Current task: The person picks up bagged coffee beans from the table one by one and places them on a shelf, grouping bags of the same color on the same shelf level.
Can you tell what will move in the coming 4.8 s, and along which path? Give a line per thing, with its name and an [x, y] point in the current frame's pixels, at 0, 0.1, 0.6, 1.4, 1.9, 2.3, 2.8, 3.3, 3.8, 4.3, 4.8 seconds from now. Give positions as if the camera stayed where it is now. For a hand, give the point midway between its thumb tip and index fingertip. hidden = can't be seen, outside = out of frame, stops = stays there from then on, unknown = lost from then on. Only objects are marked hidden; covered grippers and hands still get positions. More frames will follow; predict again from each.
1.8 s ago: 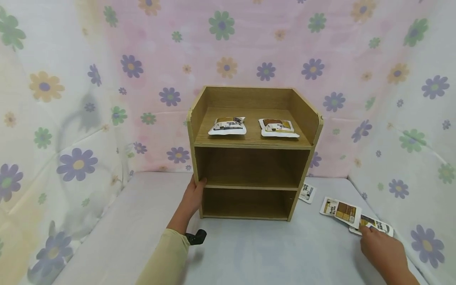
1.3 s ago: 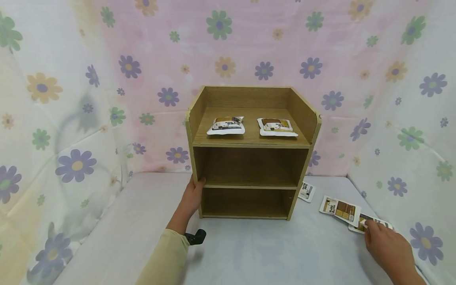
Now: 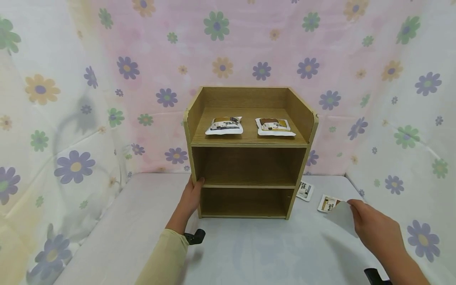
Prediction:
white and dark green coffee bag: [344, 217] [341, 215] [330, 209] [313, 197] [300, 187] [290, 180] [281, 172] [275, 168] [271, 174] stops
right hand: [345, 206] [342, 205] [333, 199] [315, 186] [301, 175] [291, 168] [282, 160] [273, 157] [267, 172] [265, 184] [264, 188]

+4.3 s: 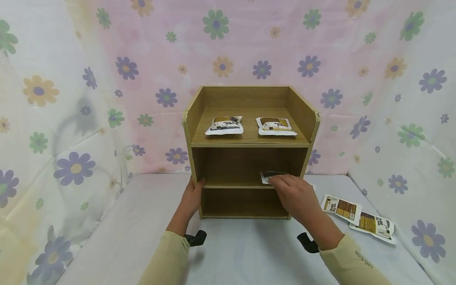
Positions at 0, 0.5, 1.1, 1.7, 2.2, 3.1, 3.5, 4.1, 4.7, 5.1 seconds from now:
white and dark green coffee bag: [274, 177] [275, 175] [273, 171] [271, 167] stops
right hand: [266, 184] [266, 189] [264, 184] [261, 178] [260, 177] [268, 184] [276, 190] [290, 194] [298, 195] [300, 195]

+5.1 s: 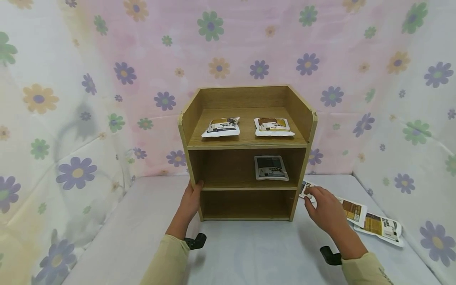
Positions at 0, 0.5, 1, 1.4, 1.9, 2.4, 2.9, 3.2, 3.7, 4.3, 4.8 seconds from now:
right hand: [300, 196] [300, 195] [301, 193] [300, 193] [301, 193] [298, 194] [298, 195] [297, 198] [296, 206] [295, 205] [294, 202]

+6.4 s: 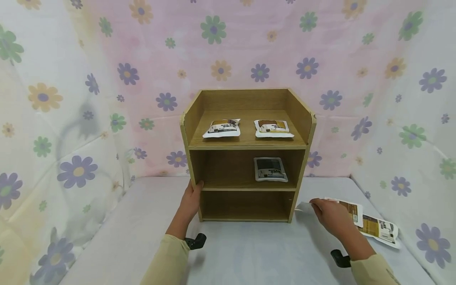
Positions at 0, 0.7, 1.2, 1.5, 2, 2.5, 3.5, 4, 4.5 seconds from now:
white and dark green coffee bag: [305, 207] [307, 216] [303, 217] [296, 216] [283, 211] [269, 205] [254, 192] [246, 184] [237, 174]
right hand: [307, 206] [308, 211] [303, 212] [297, 210] [286, 206] [272, 198] [256, 185] [250, 176] [241, 164]

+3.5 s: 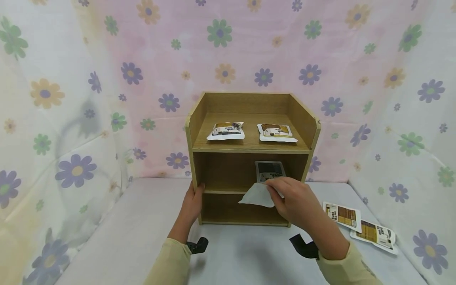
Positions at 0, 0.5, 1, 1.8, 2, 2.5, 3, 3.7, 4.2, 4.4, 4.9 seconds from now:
white and dark green coffee bag: [258, 196] [251, 187] [242, 176] [235, 173] [231, 178] [228, 181] [231, 178] [229, 173] stops
right hand: [261, 189] [255, 179] [246, 167] [235, 167] [230, 174] [221, 186] [221, 189] [219, 185] stops

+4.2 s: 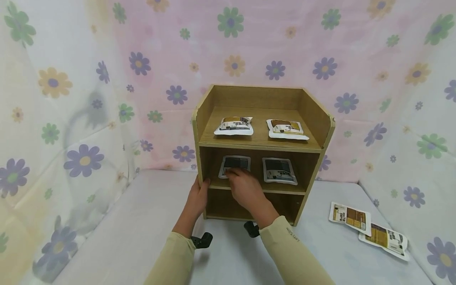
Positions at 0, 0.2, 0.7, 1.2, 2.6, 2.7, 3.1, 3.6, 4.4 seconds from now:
right hand: [223, 178] [224, 178] [225, 179] [231, 185] [259, 199] [261, 200] [268, 204] [276, 207] [289, 210]

